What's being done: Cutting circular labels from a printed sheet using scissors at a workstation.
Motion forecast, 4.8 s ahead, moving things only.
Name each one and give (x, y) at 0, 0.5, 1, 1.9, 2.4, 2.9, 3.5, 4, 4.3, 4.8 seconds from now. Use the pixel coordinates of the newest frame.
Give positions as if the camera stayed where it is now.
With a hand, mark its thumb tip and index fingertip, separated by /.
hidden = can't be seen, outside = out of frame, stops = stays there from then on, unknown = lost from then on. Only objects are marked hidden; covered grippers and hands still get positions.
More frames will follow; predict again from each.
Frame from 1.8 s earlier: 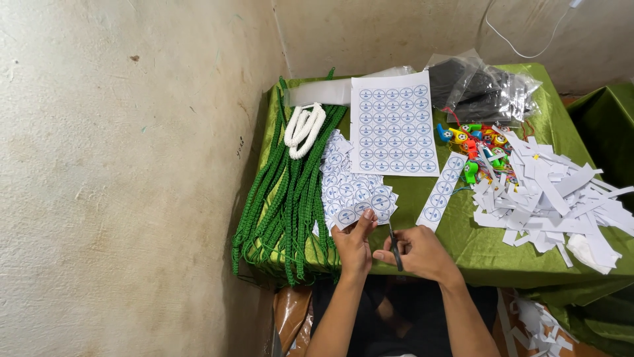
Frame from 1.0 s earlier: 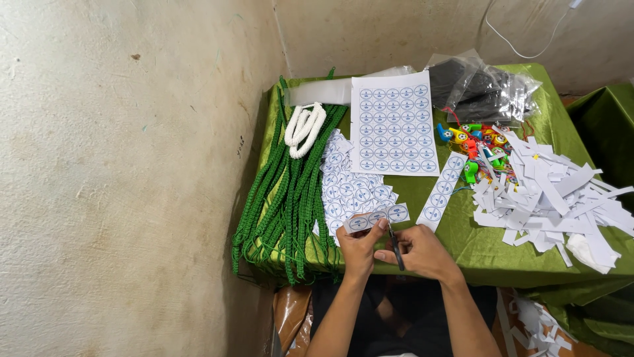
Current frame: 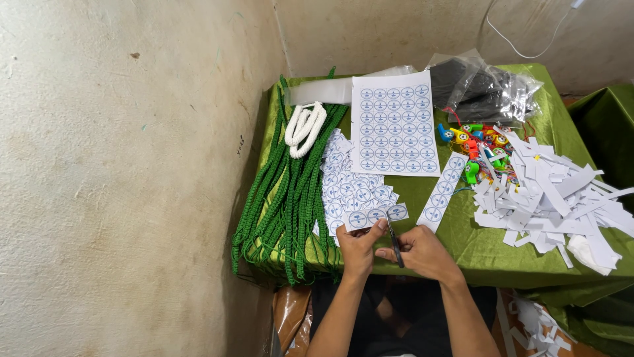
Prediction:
black-handled scissors: (394, 242) (395, 241) (404, 231) (412, 229) (408, 227) (416, 229) (440, 233) (449, 230) (410, 234) (398, 246)
short strip of blue circular labels: (375, 216) (371, 219) (361, 213) (350, 212) (352, 212) (357, 212) (389, 224) (397, 220) (385, 210) (384, 215)
single blue circular label: hidden (401, 216) (386, 227) (382, 216) (380, 220) (383, 222) hidden hidden hidden hidden
left hand: (382, 223)/(378, 224) (390, 221)/(385, 222) (376, 213)/(373, 215) (360, 209)/(360, 209) (362, 211)/(364, 212) (366, 211)/(368, 213) (397, 223)/(396, 238) (396, 224)/(396, 230) (383, 220)/(381, 219) (384, 219)/(379, 218)
right hand: (380, 255)/(401, 266) (381, 253)/(405, 265) (386, 237)/(395, 249) (386, 233)/(396, 218) (385, 230)/(394, 219) (390, 231)/(394, 220) (409, 238)/(412, 225) (415, 227)/(415, 229) (386, 244)/(392, 241) (382, 261)/(395, 264)

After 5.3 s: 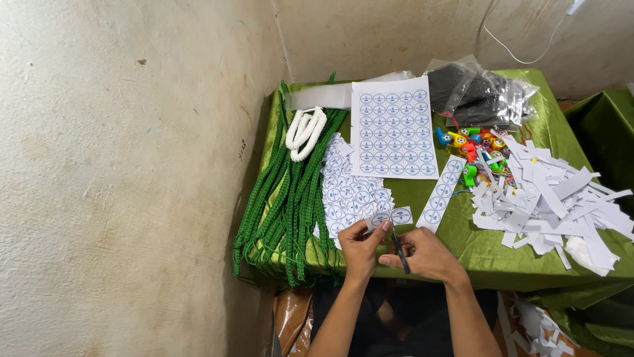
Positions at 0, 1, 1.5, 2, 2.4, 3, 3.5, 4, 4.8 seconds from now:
black-handled scissors: (397, 246) (397, 242) (399, 242) (395, 233) (419, 228) (400, 234) (397, 234) (425, 231) (441, 232)
short strip of blue circular labels: (389, 218) (386, 218) (383, 220) (375, 213) (352, 211) (355, 213) (356, 213) (372, 217) (405, 226)
single blue circular label: hidden hidden (405, 218) (398, 221) (393, 218) (380, 221) (380, 221) hidden hidden
left hand: (390, 224)/(384, 221) (389, 222)/(383, 220) (396, 222)/(388, 220) (382, 220)/(378, 220) (356, 213)/(359, 213) (360, 215)/(363, 215) (361, 215)/(364, 217) (374, 218)/(378, 219) (397, 227)/(397, 223)
right hand: (381, 260)/(399, 265) (383, 257)/(402, 266) (383, 254)/(404, 267) (380, 244)/(393, 258) (397, 232)/(398, 225) (377, 241)/(390, 228) (375, 243)/(387, 226) (398, 233)/(398, 227) (412, 233)/(417, 232)

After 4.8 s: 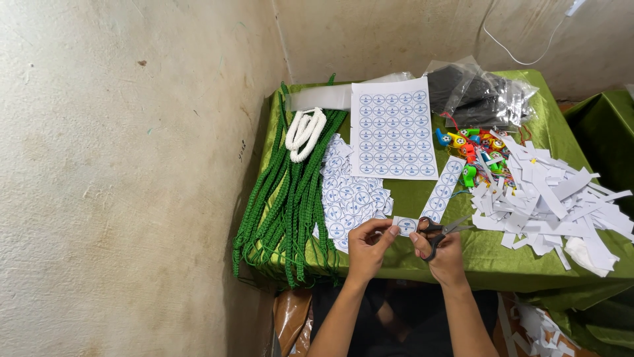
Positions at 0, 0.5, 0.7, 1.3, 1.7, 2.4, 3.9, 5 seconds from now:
black-handled scissors: (441, 232) (447, 231) (448, 230) (405, 237) (400, 246) (399, 247) (397, 244) (397, 241)
short strip of blue circular labels: (404, 226) (407, 224) (407, 223) (388, 210) (386, 211) (400, 217) (395, 214) (399, 219)
left hand: (397, 227)/(396, 223) (397, 227)/(397, 227) (399, 227)/(397, 225) (381, 217)/(382, 217) (375, 216)/(375, 213) (391, 225)/(384, 218) stops
right hand: (412, 234)/(417, 232) (416, 228)/(419, 228) (419, 226)/(420, 228) (385, 250)/(391, 249) (382, 258)/(395, 262) (379, 259)/(405, 264) stops

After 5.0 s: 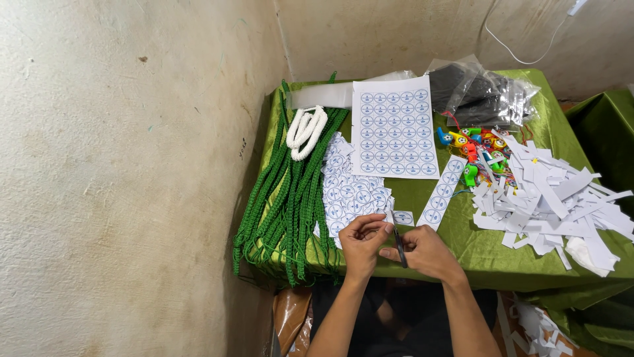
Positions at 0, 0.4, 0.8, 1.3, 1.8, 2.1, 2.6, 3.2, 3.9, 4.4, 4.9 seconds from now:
black-handled scissors: (398, 240) (395, 235) (440, 227) (465, 239) (538, 241) (533, 240) stops
short strip of blue circular labels: (401, 218) (396, 212) (387, 243) (387, 243) (387, 243) (387, 243) (386, 248) (385, 253) (380, 255) hidden hidden
long strip of blue circular labels: (442, 194) (442, 194) (442, 194) (442, 194) (442, 194) (442, 194) (442, 194) (442, 194) (442, 194) (442, 194) (445, 209)
small white paper scrap: (389, 217) (384, 214) (384, 226) (425, 240) (513, 224) hidden hidden hidden hidden hidden hidden
left hand: (394, 225)/(384, 215) (388, 221)/(379, 210) (391, 223)/(381, 217) (415, 245)/(407, 240) (377, 228)/(364, 211) (390, 234)/(378, 217) (402, 258)/(388, 239) (380, 268)/(388, 261) (368, 255)/(372, 245) (413, 248)/(410, 227) (448, 267)/(442, 247)
right hand: (383, 256)/(410, 263) (381, 249)/(399, 263) (412, 227)/(406, 221) (425, 233)/(434, 224) (515, 223)/(524, 223) (510, 225)/(519, 224) (509, 227)/(519, 228) (511, 226)/(519, 229) (513, 226)/(522, 227) (510, 226)/(519, 227) (508, 229)/(518, 227)

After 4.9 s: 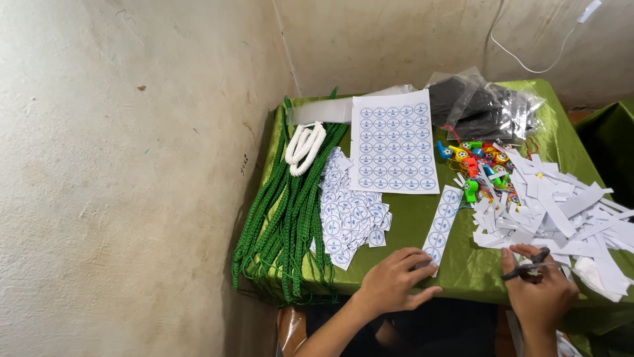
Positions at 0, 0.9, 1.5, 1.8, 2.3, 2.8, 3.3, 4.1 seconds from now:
black-handled scissors: (530, 266) (546, 267) (535, 270) (468, 196) (465, 163) (463, 163) (449, 168) (442, 178)
long strip of blue circular labels: (442, 228) (445, 243) (413, 233) (416, 199) (422, 193) (381, 179) (368, 182) (369, 192)
left hand: (441, 290)/(436, 269) (427, 271)/(427, 279) (397, 226)/(407, 227) (400, 189)/(409, 195) (393, 186)/(407, 191) (355, 161)/(362, 148) (393, 175)/(382, 147) (394, 198)/(394, 193)
right hand: (508, 250)/(518, 249) (510, 253)/(513, 250) (491, 265)/(492, 266) (434, 203)/(429, 189) (457, 166)/(422, 169) (426, 172)/(427, 163) (414, 179)/(420, 167) (411, 187)/(415, 184)

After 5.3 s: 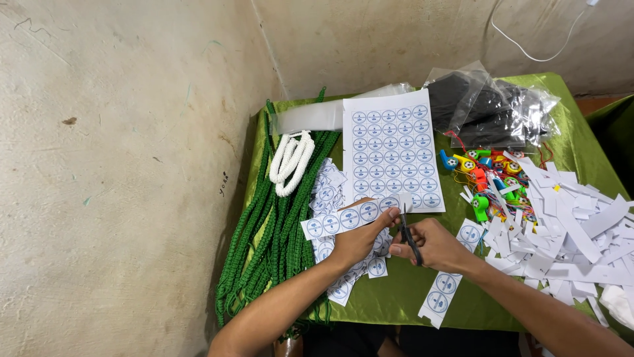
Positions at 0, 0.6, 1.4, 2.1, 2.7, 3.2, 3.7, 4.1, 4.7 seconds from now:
black-handled scissors: (408, 234) (407, 233) (405, 233) (405, 230) (425, 210) (406, 228) (452, 194) (522, 164) (441, 214)
long strip of blue circular labels: (355, 216) (354, 216) (350, 217) (350, 216) (344, 210) (337, 203) (335, 204) (337, 205) (359, 212)
small white paper scrap: hidden hidden (406, 202) (407, 202) (406, 212) (405, 218) (473, 197) (533, 178) hidden
left hand: (386, 225)/(385, 233) (387, 227)/(385, 235) (384, 224)/(383, 231) (392, 221)/(390, 229) (384, 211)/(386, 216) (373, 201)/(376, 204) (372, 196)/(379, 203) (375, 199)/(382, 207) (385, 224)/(382, 227)
right hand: (389, 250)/(394, 249) (392, 249)/(398, 251) (386, 244)/(401, 260) (386, 242)/(402, 259) (400, 219)/(403, 228) (422, 230)/(417, 216) (473, 196)/(472, 181) (517, 179)/(534, 175) (405, 222)/(408, 221)

